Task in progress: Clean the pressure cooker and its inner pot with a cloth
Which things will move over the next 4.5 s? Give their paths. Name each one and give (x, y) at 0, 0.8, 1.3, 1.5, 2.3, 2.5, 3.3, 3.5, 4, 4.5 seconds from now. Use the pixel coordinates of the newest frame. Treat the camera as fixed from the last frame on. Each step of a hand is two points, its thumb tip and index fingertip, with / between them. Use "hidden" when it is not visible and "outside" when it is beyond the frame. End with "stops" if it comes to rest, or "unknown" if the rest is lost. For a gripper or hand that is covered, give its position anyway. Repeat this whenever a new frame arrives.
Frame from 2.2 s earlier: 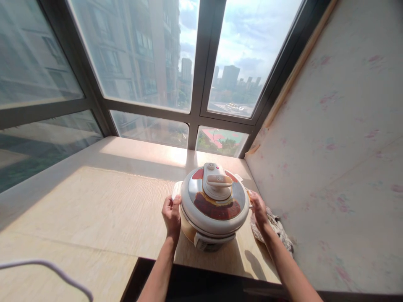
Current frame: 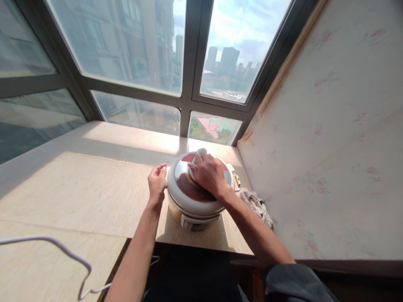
white and maroon pressure cooker lid: (200, 182) (198, 183) (204, 170) (210, 160) (232, 143) (226, 147) (225, 160) (225, 163) (218, 158) (218, 158)
white and gold pressure cooker body: (198, 217) (195, 218) (195, 209) (198, 205) (199, 201) (200, 197) (200, 194) stops
right hand: (190, 164)/(196, 162) (190, 161)/(200, 161) (195, 146)/(206, 147) (203, 136)/(212, 142) (228, 124)/(233, 128) (225, 133)/(230, 136) (224, 148)/(229, 150) (223, 152)/(228, 153) (219, 156)/(224, 156) (220, 154)/(220, 155)

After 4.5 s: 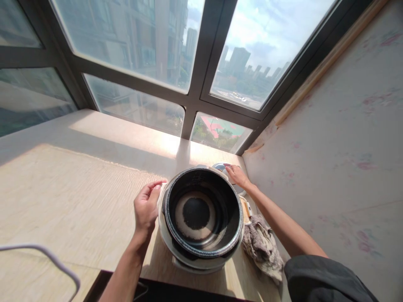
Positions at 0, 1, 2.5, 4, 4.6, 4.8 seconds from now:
white and maroon pressure cooker lid: (225, 173) (233, 184) stops
white and gold pressure cooker body: (201, 225) (167, 220) (159, 204) stops
black-lined inner pot: (203, 211) (203, 211) (164, 195) (231, 253) (228, 249) (228, 250)
left hand: (161, 185)/(162, 183) (127, 179)/(123, 175) (125, 202)/(107, 181) (217, 281)/(196, 242) (212, 275)/(197, 239) (211, 275)/(198, 241)
right hand: (226, 167)/(226, 167) (217, 194)/(212, 192) (205, 198)/(205, 181) (262, 288)/(268, 257) (257, 276)/(264, 255) (259, 276)/(265, 256)

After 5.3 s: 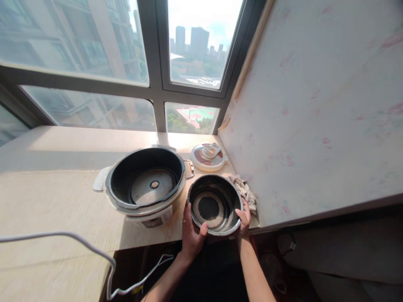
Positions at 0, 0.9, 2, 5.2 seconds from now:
mauve and white fluffy cloth: (245, 193) (240, 192) (259, 192) (212, 216)
right hand: (237, 208)/(239, 198) (232, 193)/(232, 182) (259, 191)/(258, 191) (201, 215)/(198, 215)

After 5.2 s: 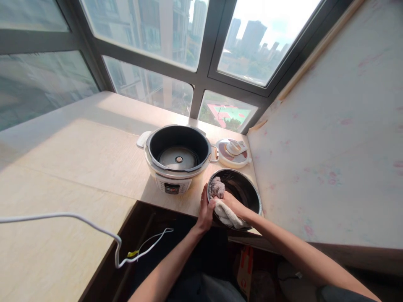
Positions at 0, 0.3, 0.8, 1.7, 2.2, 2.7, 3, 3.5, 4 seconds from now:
black-lined inner pot: (235, 197) (233, 197) (235, 203) (240, 200) (240, 200) (234, 201) (234, 201) (242, 213) (250, 239)
mauve and white fluffy cloth: (223, 204) (237, 215) (244, 177) (173, 202) (190, 202) (195, 207) (195, 206) (210, 198) (236, 202)
left hand: (212, 200)/(209, 186) (214, 202)/(208, 185) (216, 201)/(210, 184) (173, 210)/(170, 200) (191, 214)/(181, 198) (193, 217)/(193, 199) (196, 211)/(192, 196) (214, 200)/(203, 188) (241, 186)/(238, 174)
right hand: (213, 199)/(210, 198) (233, 217)/(228, 217) (246, 181)/(245, 175) (174, 228)/(171, 198) (232, 238)/(234, 223) (247, 220)/(248, 216) (243, 218)/(243, 213) (254, 235)/(257, 237) (261, 258)/(257, 255)

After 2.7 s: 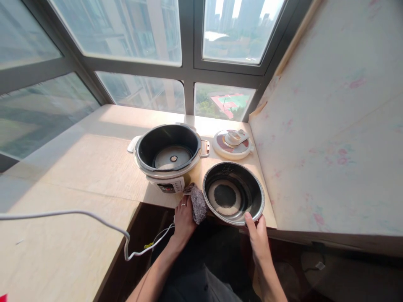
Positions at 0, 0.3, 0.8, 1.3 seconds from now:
black-lined inner pot: (233, 194) (233, 194) (242, 206) (252, 232)
mauve and white fluffy cloth: (196, 204) (194, 203) (201, 195) (229, 196)
left hand: (194, 213)/(193, 196) (195, 208)/(190, 193) (204, 197)/(195, 185) (233, 178)/(231, 166)
right hand: (246, 214)/(250, 208) (242, 212)/(245, 206) (256, 228)/(260, 230) (264, 251)/(261, 248)

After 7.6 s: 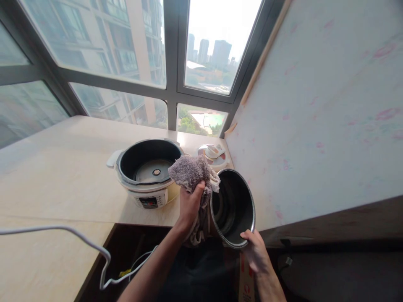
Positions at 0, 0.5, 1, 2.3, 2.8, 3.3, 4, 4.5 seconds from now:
black-lined inner pot: (230, 208) (230, 205) (226, 198) (232, 193) stops
mauve and white fluffy cloth: (194, 183) (183, 167) (164, 177) (166, 190) (176, 191) (192, 202) (202, 208) (217, 211)
left hand: (202, 181)/(202, 180) (197, 167)/(192, 166) (183, 179)/(178, 179) (181, 191)/(179, 194) (189, 193)/(189, 192) (203, 210)/(203, 203) (206, 231)/(205, 210) (224, 249)/(215, 212)
right hand: (239, 231)/(242, 229) (242, 228)/(247, 228) (233, 216)/(239, 217) (237, 209)/(241, 208) (222, 229)/(220, 232) (219, 211)/(204, 211) (212, 237)/(206, 211) (214, 227)/(222, 210)

